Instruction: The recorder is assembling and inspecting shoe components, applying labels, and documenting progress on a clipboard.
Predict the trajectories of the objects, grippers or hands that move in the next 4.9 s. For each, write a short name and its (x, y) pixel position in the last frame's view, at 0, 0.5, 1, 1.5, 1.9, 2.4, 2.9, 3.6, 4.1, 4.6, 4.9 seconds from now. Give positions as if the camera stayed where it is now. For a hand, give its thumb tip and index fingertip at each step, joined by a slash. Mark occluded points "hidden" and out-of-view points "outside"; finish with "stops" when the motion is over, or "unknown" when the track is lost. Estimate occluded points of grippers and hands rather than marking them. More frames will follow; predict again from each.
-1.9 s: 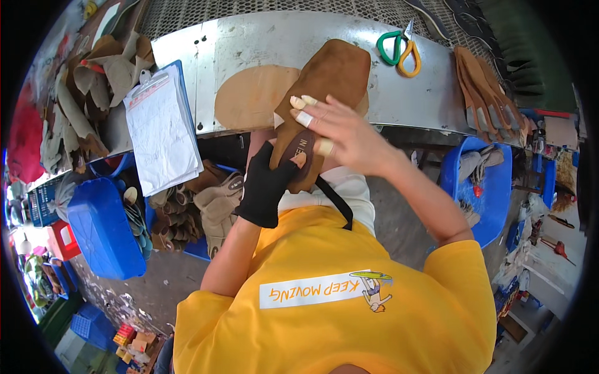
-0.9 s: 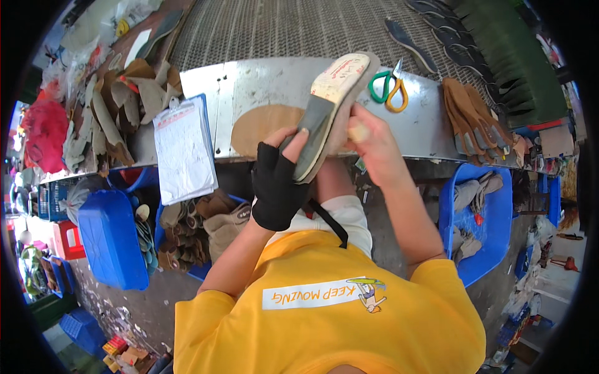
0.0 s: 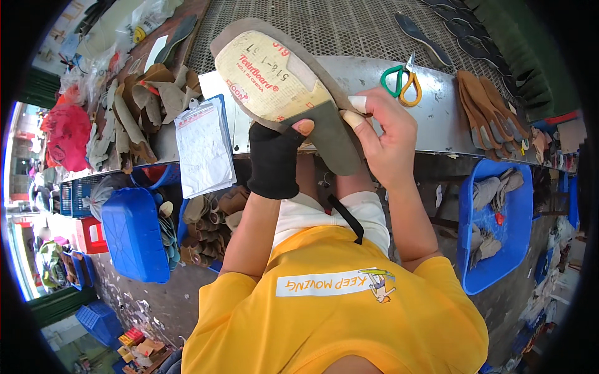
brown suede-covered insole with maroon label: (295, 98) (292, 99) (315, 99) (314, 105) (341, 110) (343, 102) (358, 95) (356, 97) (342, 100) stops
left hand: (308, 123)/(295, 95) (307, 129)/(294, 99) (325, 139)/(319, 107) (312, 112)/(312, 93) (340, 116)/(334, 99) (333, 108)/(337, 116) (352, 110)/(340, 112) (354, 133)/(335, 118) (360, 138)/(331, 100) (296, 66)/(316, 73) (307, 81)/(325, 72)
right hand: (351, 117)/(350, 106) (385, 121)/(381, 107) (320, 96)/(330, 95) (338, 128)/(346, 118) (352, 103)/(340, 89) (354, 97)/(347, 83) (375, 84)/(359, 71) unknown

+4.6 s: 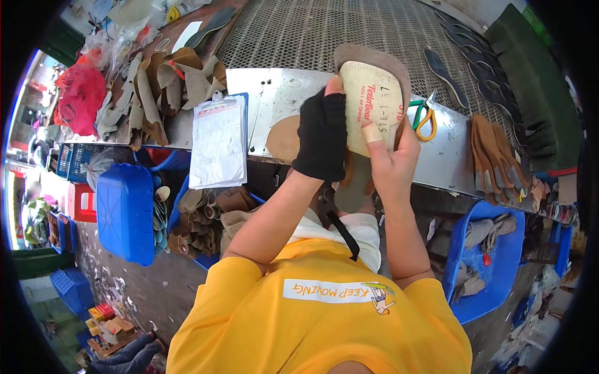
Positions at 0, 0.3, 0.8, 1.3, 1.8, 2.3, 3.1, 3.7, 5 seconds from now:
brown suede-covered insole with maroon label: (369, 126) (371, 130) (385, 126) (344, 133) (334, 145) (350, 149) (354, 154) (353, 153) (339, 102)
left hand: (335, 86)/(349, 96) (346, 104)/(360, 98) (375, 164)/(370, 147) (327, 132)/(330, 106) (323, 102)/(323, 84) (347, 114)/(341, 90) (366, 122)/(354, 96) (363, 136)/(356, 99) (368, 114)/(377, 77)
right hand: (367, 125)/(373, 108) (379, 123)/(381, 106) (402, 97)/(398, 84) (393, 114)/(378, 115) (351, 140)/(365, 123) (376, 122)/(380, 109) (393, 106)/(397, 93) (403, 114)/(400, 96) (387, 125)/(387, 113)

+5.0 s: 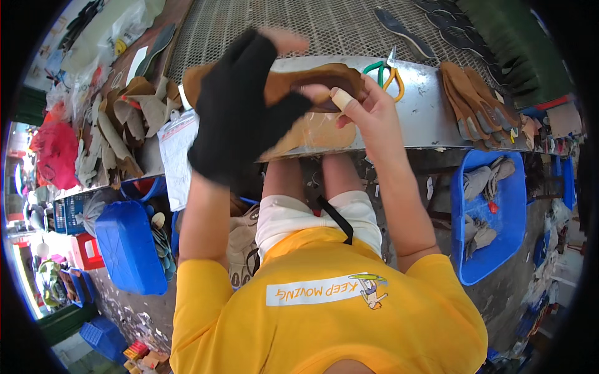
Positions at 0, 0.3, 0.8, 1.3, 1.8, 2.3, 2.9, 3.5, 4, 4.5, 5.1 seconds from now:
brown suede-covered insole with maroon label: (276, 87) (241, 82) (236, 90) (232, 90) (223, 84) (224, 84) (257, 80) (263, 85) (269, 80) (277, 71) (311, 65)
left hand: (305, 90)/(300, 47) (278, 90)/(287, 76) (264, 98)/(285, 79) (270, 108)/(282, 86) (284, 117)/(272, 83) (298, 133)/(280, 90) (304, 129)/(296, 90) (280, 103)/(296, 90) (285, 84)/(301, 84) (297, 81)/(303, 83) (308, 107)/(308, 79)
right hand: (333, 94)/(333, 81) (311, 108)/(323, 69) (329, 102)/(335, 88) (338, 104)/(339, 79) (342, 110)/(336, 94) (340, 96)/(324, 82) (320, 79)/(303, 83) (335, 90)/(306, 95) (348, 87)/(321, 83) (323, 125)/(335, 90) (334, 96)/(324, 95)

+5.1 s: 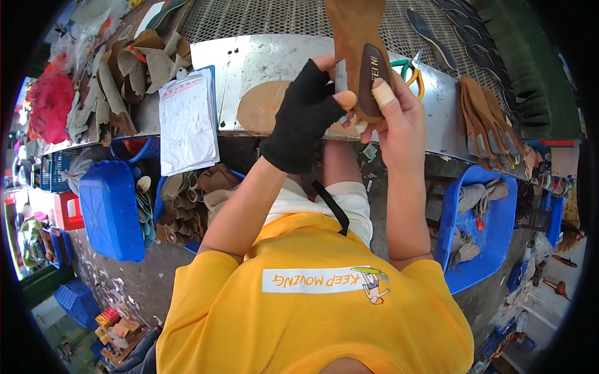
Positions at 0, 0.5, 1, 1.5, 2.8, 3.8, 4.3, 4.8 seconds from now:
brown suede-covered insole with maroon label: (358, 47) (323, 45) (329, 45) (310, 39) (317, 48) (446, 90) (504, 119) (489, 114)
stack of brown suede insoles: (490, 122) (490, 122) (490, 122) (490, 122) (490, 122) (490, 122) (490, 122) (487, 136)
left hand: (348, 87)/(349, 60) (314, 61)/(326, 52) (330, 59)/(328, 49) (304, 43)/(321, 53) (309, 47)/(330, 58) (423, 116)/(420, 121) (469, 141)/(468, 121) (481, 116)/(467, 98)
right hand: (376, 83)/(362, 79) (356, 105)/(359, 65) (371, 106)/(365, 73) (350, 114)/(356, 74) (362, 106)/(362, 73) (433, 145)/(462, 124) (503, 138)/(517, 131) (510, 157)/(499, 144)

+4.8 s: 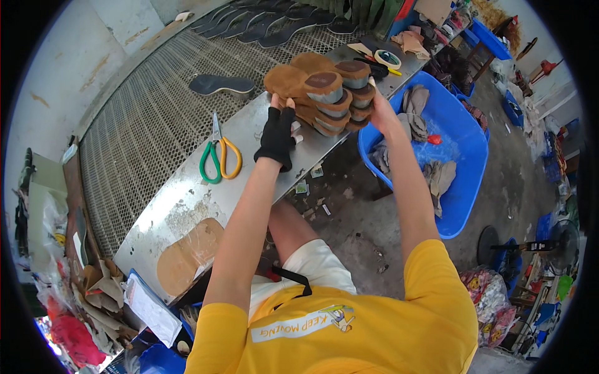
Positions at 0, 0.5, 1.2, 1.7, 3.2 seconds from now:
brown suede-covered insole with maroon label: (302, 84) (276, 103) stops
stack of brown suede insoles: (328, 99) (301, 118) stops
left hand: (291, 103)/(276, 97) (270, 124)/(259, 114) (220, 207)/(218, 200) (221, 206)/(220, 201) (223, 213)/(219, 205)
right hand: (371, 80)/(354, 82) (339, 108)/(324, 108) (346, 163)/(350, 145) (343, 129)/(346, 107) (192, 121)/(192, 102)

